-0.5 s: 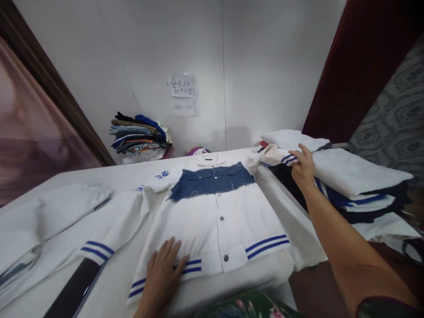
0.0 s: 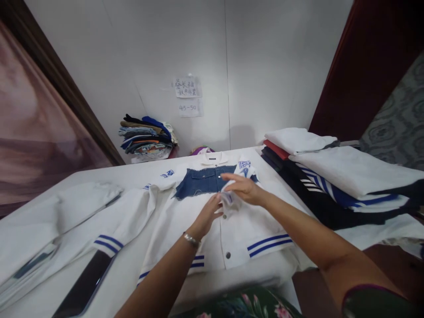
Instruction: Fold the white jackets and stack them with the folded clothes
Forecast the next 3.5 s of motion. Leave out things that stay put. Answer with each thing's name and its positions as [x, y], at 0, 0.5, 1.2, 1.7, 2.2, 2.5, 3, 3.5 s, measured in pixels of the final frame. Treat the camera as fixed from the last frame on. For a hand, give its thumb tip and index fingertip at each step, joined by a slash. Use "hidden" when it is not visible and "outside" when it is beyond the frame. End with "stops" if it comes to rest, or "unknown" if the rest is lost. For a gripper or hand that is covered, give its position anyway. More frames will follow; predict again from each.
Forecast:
white jacket with denim panel and blue stripes: [217, 214] [219, 212] [223, 207] [210, 210] [209, 212] [211, 212] [215, 209] [215, 210]
right hand: [234, 188]/[225, 192] [277, 212]/[273, 204] [264, 231]/[258, 210] [226, 237]/[218, 230] [233, 227]/[230, 217] [229, 247]/[224, 235] [229, 263]/[224, 249] [226, 263]/[220, 252]

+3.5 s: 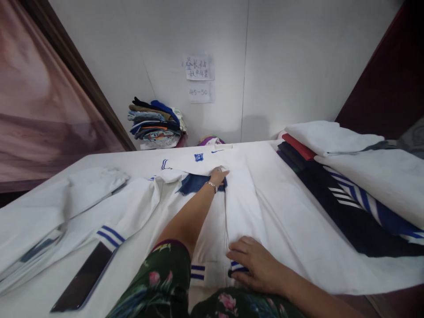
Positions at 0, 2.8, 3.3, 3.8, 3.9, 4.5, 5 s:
white jacket with denim panel and blue stripes: [222, 210] [208, 208] [212, 207] [212, 210] [214, 208] [213, 203] [220, 206]
left hand: [229, 172]/[224, 170] [186, 133]/[186, 122] [220, 240]/[232, 244] [216, 252]/[229, 253] [216, 253]/[230, 253] [223, 254]/[238, 243] [233, 178]/[232, 173]
right hand: [232, 277]/[226, 262] [231, 188]/[234, 179] unknown

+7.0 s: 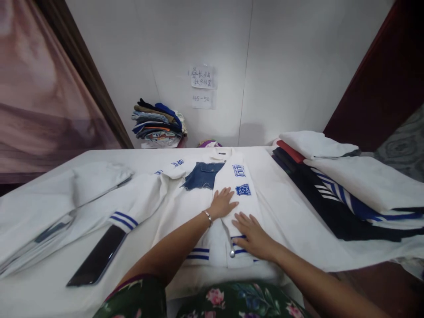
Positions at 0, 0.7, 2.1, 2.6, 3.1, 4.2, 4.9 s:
white jacket with denim panel and blue stripes: [220, 199] [213, 208] hidden [204, 208] [207, 207] [205, 206] [212, 201]
left hand: [237, 200]/[234, 190] [171, 193]/[169, 184] unknown
right hand: [233, 236]/[231, 217] [237, 237]/[234, 220] [223, 210]/[224, 192] [198, 151]/[199, 148] [170, 102]/[166, 104] [171, 97]/[169, 97] [218, 88]/[219, 86]

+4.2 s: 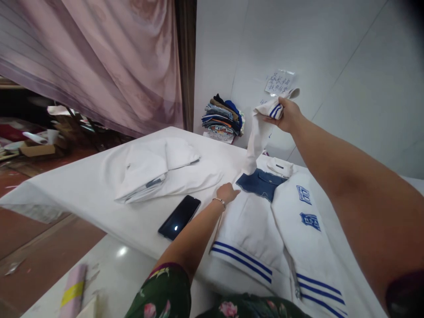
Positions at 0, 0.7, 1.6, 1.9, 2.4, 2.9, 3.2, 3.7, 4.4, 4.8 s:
white jacket with denim panel and blue stripes: [270, 216] [289, 218] [312, 218] [295, 217] [296, 217] [293, 218] [295, 219] [261, 221] [253, 217] [275, 222]
left hand: [239, 190]/[231, 190] [265, 220]/[259, 219] unknown
right hand: [279, 99]/[273, 99] [338, 99]/[334, 98] [313, 243]/[296, 233] [282, 272]/[270, 247] [277, 284]/[265, 247] [325, 232]/[325, 223] [320, 245]/[319, 224] [283, 292]/[269, 248] [307, 188]/[306, 190] [378, 261]/[378, 258]

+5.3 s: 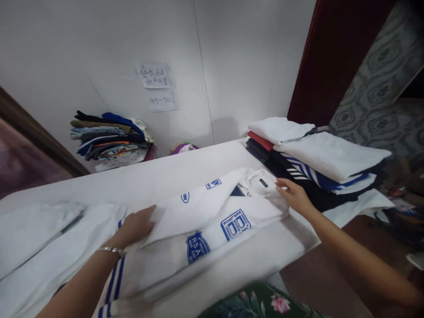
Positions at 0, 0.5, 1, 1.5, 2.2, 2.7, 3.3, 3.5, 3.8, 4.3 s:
white jacket with denim panel and blue stripes: [199, 225] [198, 226] [203, 226] [203, 230] [212, 220] [214, 221] [211, 222] [212, 221] [212, 220] [196, 223]
right hand: [277, 188]/[275, 180] [243, 173]/[235, 168] [253, 180]/[247, 178] [247, 186]/[243, 186] [239, 178]/[245, 180] [233, 186]/[230, 179] [225, 201]/[219, 191] [223, 219]/[216, 206] [224, 224]/[216, 210] [208, 238]/[201, 224]

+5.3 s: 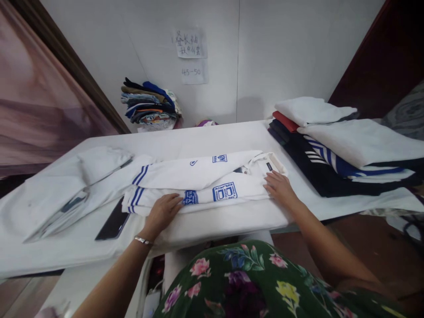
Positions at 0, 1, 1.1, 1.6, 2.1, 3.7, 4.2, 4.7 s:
left hand: [182, 204]/[183, 200] [188, 200]/[188, 196] [188, 199]/[189, 196] [203, 199]/[204, 188] [203, 198]/[203, 188] [209, 205]/[207, 194] [210, 206]/[207, 195] [172, 190]/[169, 181]
right hand: [265, 185]/[263, 181] [250, 177]/[252, 179] [250, 178]/[251, 179] [264, 169]/[265, 161] [270, 169]/[273, 164] unknown

